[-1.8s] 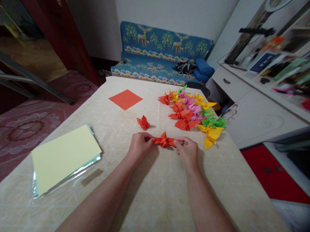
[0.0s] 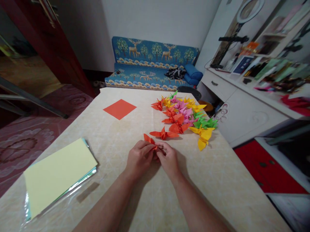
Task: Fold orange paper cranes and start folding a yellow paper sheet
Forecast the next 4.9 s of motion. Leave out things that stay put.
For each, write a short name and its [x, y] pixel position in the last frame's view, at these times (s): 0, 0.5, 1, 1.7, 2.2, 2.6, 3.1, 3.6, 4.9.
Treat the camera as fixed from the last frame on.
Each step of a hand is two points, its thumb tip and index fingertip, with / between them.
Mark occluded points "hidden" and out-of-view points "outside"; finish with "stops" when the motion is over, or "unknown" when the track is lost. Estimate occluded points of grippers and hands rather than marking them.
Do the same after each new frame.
orange paper crane: [152, 143] [153, 146] [155, 146] [156, 148] [157, 147] [158, 147] [158, 147] [158, 147] [164, 141]
left hand: [152, 150]/[157, 147] [146, 146]/[148, 142] [145, 140]/[145, 145] [148, 143]/[147, 148] [148, 143]/[148, 147] [148, 143]/[148, 147] [148, 144]/[148, 147] [148, 143]/[148, 147] [157, 138]/[158, 130]
right hand: [156, 148]/[155, 144] [159, 148]/[157, 148] [165, 146]/[165, 142] [167, 148]/[166, 144] [168, 147]/[167, 144] [169, 146]/[168, 144] [168, 148]/[165, 147] [169, 146]/[167, 145] [176, 139]/[175, 132]

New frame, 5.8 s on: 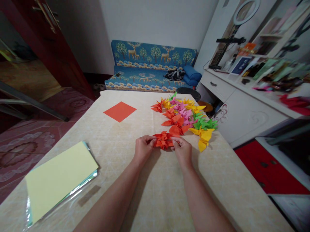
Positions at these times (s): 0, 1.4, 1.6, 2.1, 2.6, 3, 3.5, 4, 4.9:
orange paper crane: [164, 137] [157, 112] [157, 113] [157, 114] [157, 113] [157, 112] [158, 113] hidden hidden
orange paper crane: [164, 143] [156, 116] [157, 116] [157, 117] [157, 116] [157, 115] [158, 117] hidden hidden
left hand: [156, 139]/[157, 138] [150, 113]/[152, 114] [151, 115]/[153, 115] [152, 114]/[153, 114] [152, 114]/[153, 113] [149, 108]/[148, 108] [146, 118]/[145, 113] [153, 131]/[157, 123] [155, 130]/[158, 128]
right hand: [174, 140]/[171, 137] [165, 115]/[162, 113] [165, 116]/[163, 115] [165, 117]/[163, 116] [164, 117]/[163, 116] [164, 115]/[162, 114] [159, 136]/[159, 128] [159, 133]/[159, 122] [164, 124]/[160, 120]

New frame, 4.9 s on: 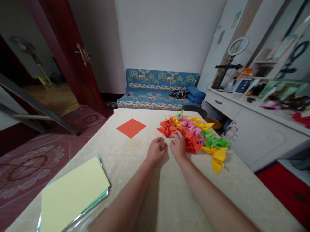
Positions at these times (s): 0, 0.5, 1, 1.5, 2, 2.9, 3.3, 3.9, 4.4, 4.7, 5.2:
pale yellow paper sheet: [76, 189] [76, 189] [76, 189] [76, 189] [81, 183] [87, 185] [161, 161] [163, 168] [159, 170] [162, 166] [162, 166]
left hand: [165, 147]/[168, 145] [164, 154]/[168, 147] [137, 183]/[142, 178] [83, 214]/[84, 196] [84, 210]/[86, 200] [82, 194]/[84, 190] [147, 177]/[150, 178] [149, 179]/[158, 175] [147, 180]/[155, 177] [151, 173]/[150, 174] [150, 166]/[146, 168]
right hand: [174, 142]/[170, 137] [165, 166]/[164, 155] [166, 165]/[162, 159] [164, 168]/[160, 164] [163, 169]/[158, 167] [162, 169]/[158, 168] unknown

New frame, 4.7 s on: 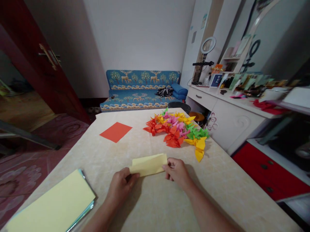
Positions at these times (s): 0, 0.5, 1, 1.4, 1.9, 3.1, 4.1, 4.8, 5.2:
pale yellow paper sheet: [149, 165] [149, 165] [149, 165] [148, 161] [143, 169] [144, 164] [144, 163] [144, 164] [146, 166]
left hand: [138, 174]/[138, 175] [137, 167]/[134, 170] [136, 168]/[134, 159] [137, 164]/[137, 161] [138, 167]/[140, 172] [141, 169]/[143, 172] [141, 169]/[145, 171] [137, 168]/[138, 168] [137, 168]/[139, 167]
right hand: [163, 166]/[164, 169] [164, 163]/[165, 167] [163, 162]/[164, 152] [162, 158]/[165, 160] [160, 162]/[162, 161] [155, 169]/[154, 165] [156, 168]/[157, 165] [160, 164]/[167, 170] [162, 161]/[168, 168]

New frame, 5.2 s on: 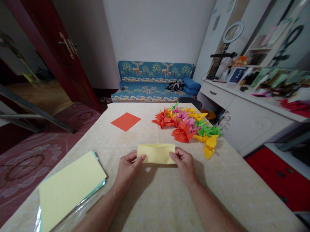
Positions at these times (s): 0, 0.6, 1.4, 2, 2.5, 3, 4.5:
pale yellow paper sheet: [156, 154] [156, 154] [157, 155] [157, 156] [156, 156] [156, 156] [156, 162]
left hand: [145, 156]/[147, 156] [143, 154]/[143, 156] [143, 155]/[144, 157] [141, 154]/[142, 156] [140, 154]/[140, 159] [140, 154]/[139, 159] [140, 160]/[141, 156]

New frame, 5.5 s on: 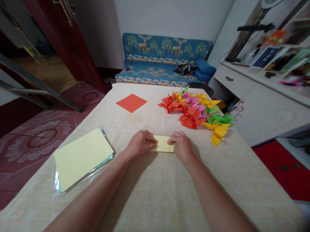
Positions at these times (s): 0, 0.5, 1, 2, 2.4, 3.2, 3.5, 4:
pale yellow paper sheet: [162, 144] [157, 143] [156, 144] [157, 145] [160, 144] [162, 145] [162, 144] [159, 145]
left hand: [154, 145]/[157, 143] [154, 146]/[158, 143] [151, 146]/[157, 144] [154, 150]/[156, 144] [150, 150]/[157, 144] [141, 149]/[154, 146] [141, 150]/[154, 146] [147, 146]/[155, 144]
right hand: [176, 142]/[168, 145] [160, 145]/[158, 145] [156, 150]/[159, 147] [157, 153]/[160, 146] [168, 155]/[169, 149] [182, 156]/[183, 152] [184, 149]/[184, 147] [163, 163]/[163, 144]

